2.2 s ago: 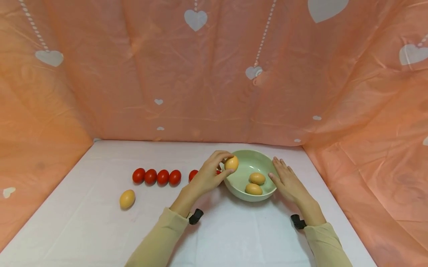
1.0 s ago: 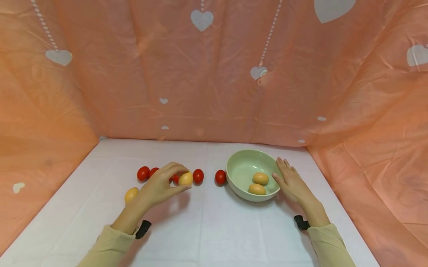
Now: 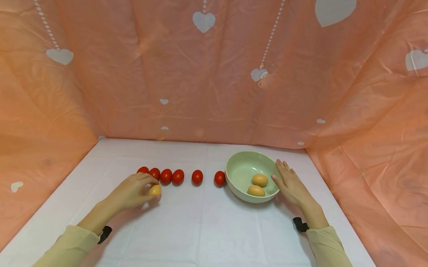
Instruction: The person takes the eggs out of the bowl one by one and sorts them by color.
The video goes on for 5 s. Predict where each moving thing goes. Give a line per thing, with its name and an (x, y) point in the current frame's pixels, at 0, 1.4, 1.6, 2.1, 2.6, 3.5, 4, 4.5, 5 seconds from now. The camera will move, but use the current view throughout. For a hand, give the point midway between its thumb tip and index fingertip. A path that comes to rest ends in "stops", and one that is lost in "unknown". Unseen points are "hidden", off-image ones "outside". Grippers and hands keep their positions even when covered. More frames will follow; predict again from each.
yellow egg: (154, 191) (147, 195) (146, 197) hidden hidden (144, 196) stops
left hand: (154, 192) (148, 194) (149, 192) (161, 182) (185, 175) (230, 167) (251, 170) (257, 174) (262, 177)

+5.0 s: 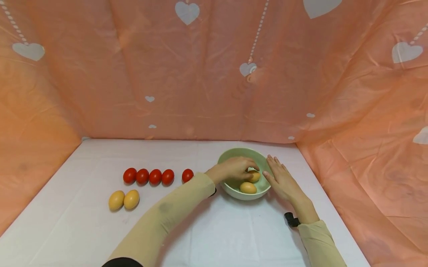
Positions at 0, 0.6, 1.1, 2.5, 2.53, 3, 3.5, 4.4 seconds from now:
yellow egg: (253, 177) (251, 174) (249, 172) (238, 165) (237, 165) (220, 164) (199, 167) (163, 181)
left hand: (253, 174) (251, 173) (250, 171) (238, 165) (237, 165) (221, 164) (200, 167) (164, 181)

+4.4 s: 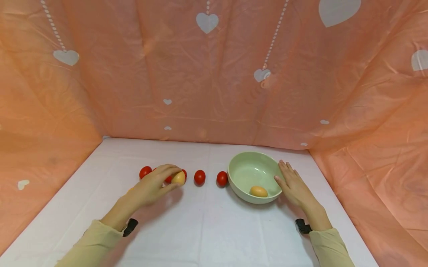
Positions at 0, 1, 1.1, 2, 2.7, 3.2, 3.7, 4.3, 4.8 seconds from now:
yellow egg: (178, 179) (163, 194) stops
left hand: (178, 180) (163, 194) (162, 195) (161, 195) (186, 180) (214, 173) (241, 171) (259, 181) (261, 189)

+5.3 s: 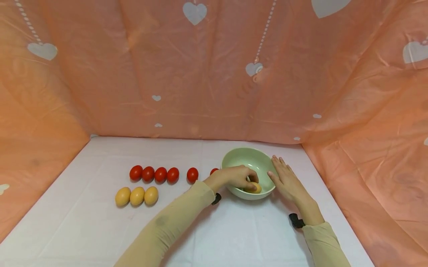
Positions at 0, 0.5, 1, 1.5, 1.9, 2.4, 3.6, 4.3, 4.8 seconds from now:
yellow egg: (254, 188) (254, 185) (253, 176) (245, 168) (229, 165) (208, 171) (171, 192) (166, 196) (165, 196)
left hand: (255, 188) (255, 184) (255, 175) (247, 166) (230, 164) (209, 170) (172, 190) (167, 194) (165, 193)

